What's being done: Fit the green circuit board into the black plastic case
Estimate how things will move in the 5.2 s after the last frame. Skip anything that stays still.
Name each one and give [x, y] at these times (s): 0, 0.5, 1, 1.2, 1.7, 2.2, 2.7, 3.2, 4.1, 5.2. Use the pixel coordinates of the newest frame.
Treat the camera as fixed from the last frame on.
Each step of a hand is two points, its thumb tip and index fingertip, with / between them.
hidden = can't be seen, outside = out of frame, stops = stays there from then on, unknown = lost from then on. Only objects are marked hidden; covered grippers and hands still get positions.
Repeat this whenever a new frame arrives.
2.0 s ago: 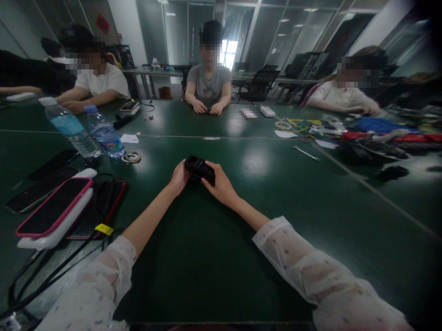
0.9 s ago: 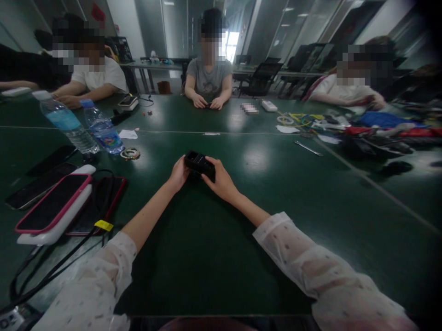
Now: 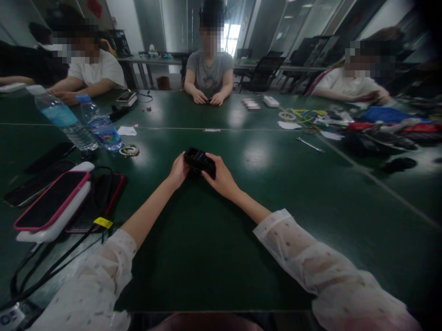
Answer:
black plastic case: [200, 161] [200, 161] [200, 162] [200, 162] [200, 162] [200, 162] [200, 162] [200, 162] [200, 162] [210, 156]
right hand: [205, 173]/[206, 154] [205, 173]/[207, 154] [205, 173]/[206, 154] [205, 173]/[207, 154] [205, 173]/[207, 154] [206, 173]/[207, 154] [205, 173]/[207, 154] [205, 173]/[207, 154] [205, 173]/[206, 154] [211, 166]/[217, 150]

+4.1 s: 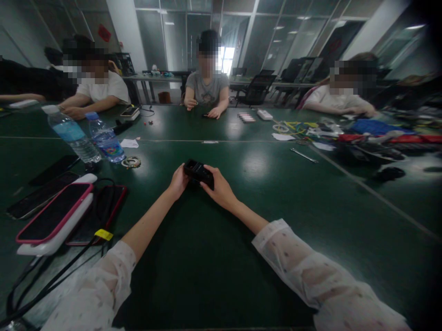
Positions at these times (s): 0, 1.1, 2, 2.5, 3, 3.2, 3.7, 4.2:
black plastic case: [199, 173] [208, 168] stops
right hand: [204, 184]/[205, 166] [209, 177]/[215, 162] stops

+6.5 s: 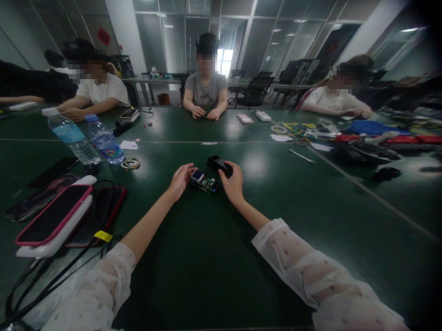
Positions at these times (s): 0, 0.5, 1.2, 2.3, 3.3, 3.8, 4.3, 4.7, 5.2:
black plastic case: [220, 166] [207, 169] [205, 172] stops
right hand: [222, 171]/[225, 163] [211, 176]/[213, 166] stops

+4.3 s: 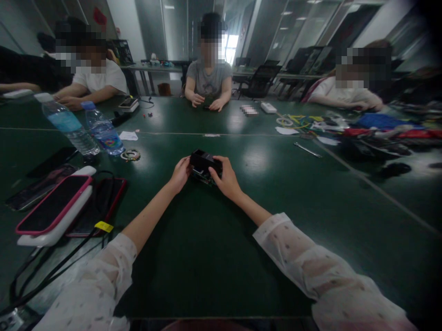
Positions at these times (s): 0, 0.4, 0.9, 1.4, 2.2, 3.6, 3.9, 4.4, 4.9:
black plastic case: [207, 164] [207, 164] [206, 164] [206, 163] [221, 161] [221, 160] [222, 160] [213, 160] [213, 161]
right hand: [211, 169]/[214, 158] [211, 169]/[214, 158] [211, 169]/[214, 158] [210, 170]/[214, 158] [224, 168]/[228, 157] [224, 167]/[229, 157] [224, 163]/[231, 155] [217, 165]/[220, 157] [217, 166]/[220, 158]

